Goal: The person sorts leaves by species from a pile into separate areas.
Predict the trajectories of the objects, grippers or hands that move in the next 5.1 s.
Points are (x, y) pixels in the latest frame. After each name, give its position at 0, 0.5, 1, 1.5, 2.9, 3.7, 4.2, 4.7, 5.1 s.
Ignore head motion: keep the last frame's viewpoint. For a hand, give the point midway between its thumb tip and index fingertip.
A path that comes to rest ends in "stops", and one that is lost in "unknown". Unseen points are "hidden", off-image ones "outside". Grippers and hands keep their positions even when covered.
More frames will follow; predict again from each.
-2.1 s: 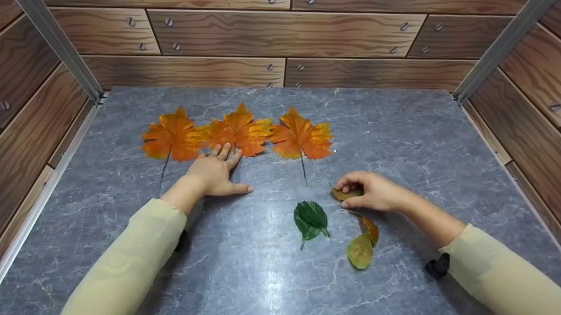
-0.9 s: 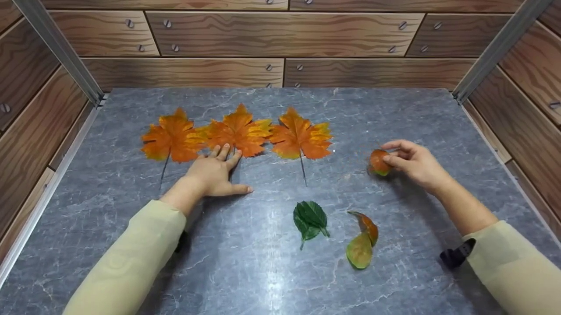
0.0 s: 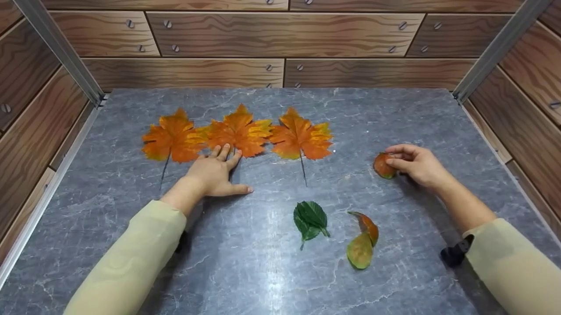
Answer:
right hand: (391, 160) (390, 160) (394, 160) (389, 178) (389, 182) unknown

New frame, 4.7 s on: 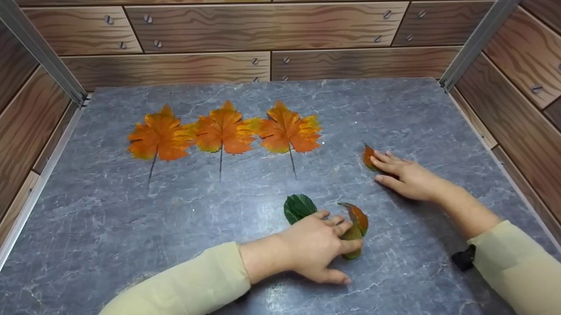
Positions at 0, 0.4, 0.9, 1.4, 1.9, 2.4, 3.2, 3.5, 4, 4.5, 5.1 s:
small orange leaf with yellow-green underside: (352, 239) (355, 237) (353, 235) (352, 232) (352, 227) (349, 200) (345, 158) (347, 152) (350, 154) stops
left hand: (364, 263) (365, 266) (355, 257) (350, 248) (355, 244) (353, 217) (349, 165) (352, 156) (356, 160) (356, 162) (355, 165)

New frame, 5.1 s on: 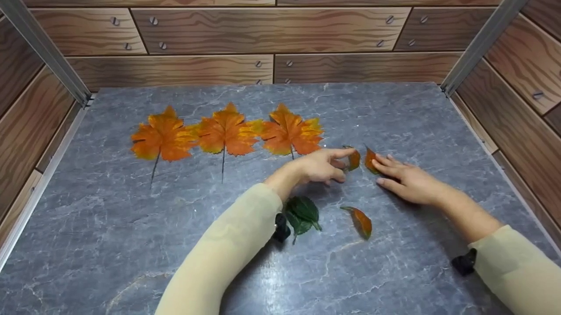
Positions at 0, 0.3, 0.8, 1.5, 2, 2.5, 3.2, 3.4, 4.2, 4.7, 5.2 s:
small curled orange-green leaf: (361, 222) (361, 222) (361, 222) (361, 222) (364, 226) (365, 227) (355, 199) (341, 178) (337, 161) stops
left hand: (357, 168) (352, 174) (354, 200) (367, 225) (366, 224) (370, 226) (359, 198) (347, 179) (343, 161) stops

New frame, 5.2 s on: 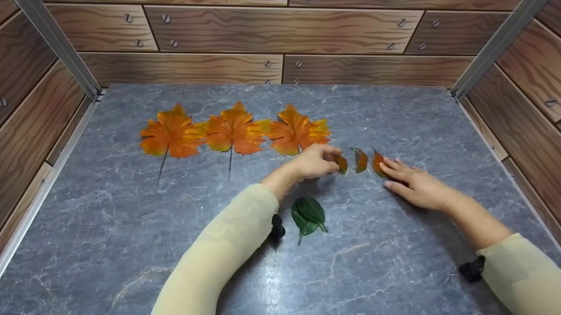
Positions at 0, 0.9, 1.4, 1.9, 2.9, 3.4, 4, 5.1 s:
dark green leaf: (309, 210) (309, 210) (309, 210) (313, 210) (311, 205) (247, 182) (204, 195) (201, 193)
left hand: (346, 163) (335, 179) (326, 202) (324, 208) (316, 201) (256, 183) (214, 194) (219, 214)

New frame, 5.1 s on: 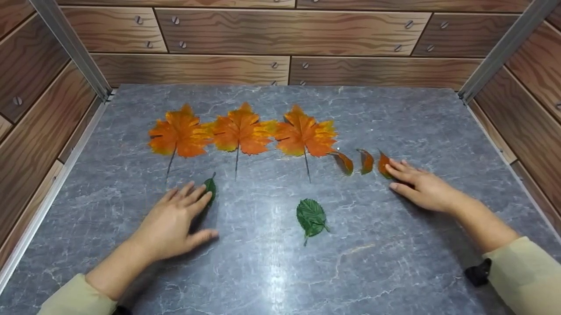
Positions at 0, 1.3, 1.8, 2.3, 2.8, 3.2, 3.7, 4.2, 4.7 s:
left hand: (225, 213) (225, 224) stops

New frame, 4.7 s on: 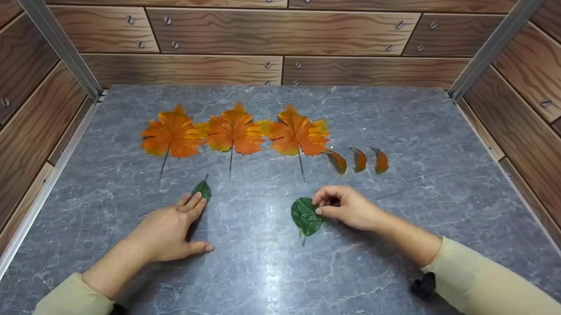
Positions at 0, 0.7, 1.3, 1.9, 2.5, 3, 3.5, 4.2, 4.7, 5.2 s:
dark green leaf: (307, 210) (317, 203) (310, 194) (279, 187) (243, 188) (224, 198) stops
right hand: (322, 212) (329, 203) (321, 193) (290, 177) (255, 174) (231, 184) (227, 183) (248, 173) (302, 204) (311, 223)

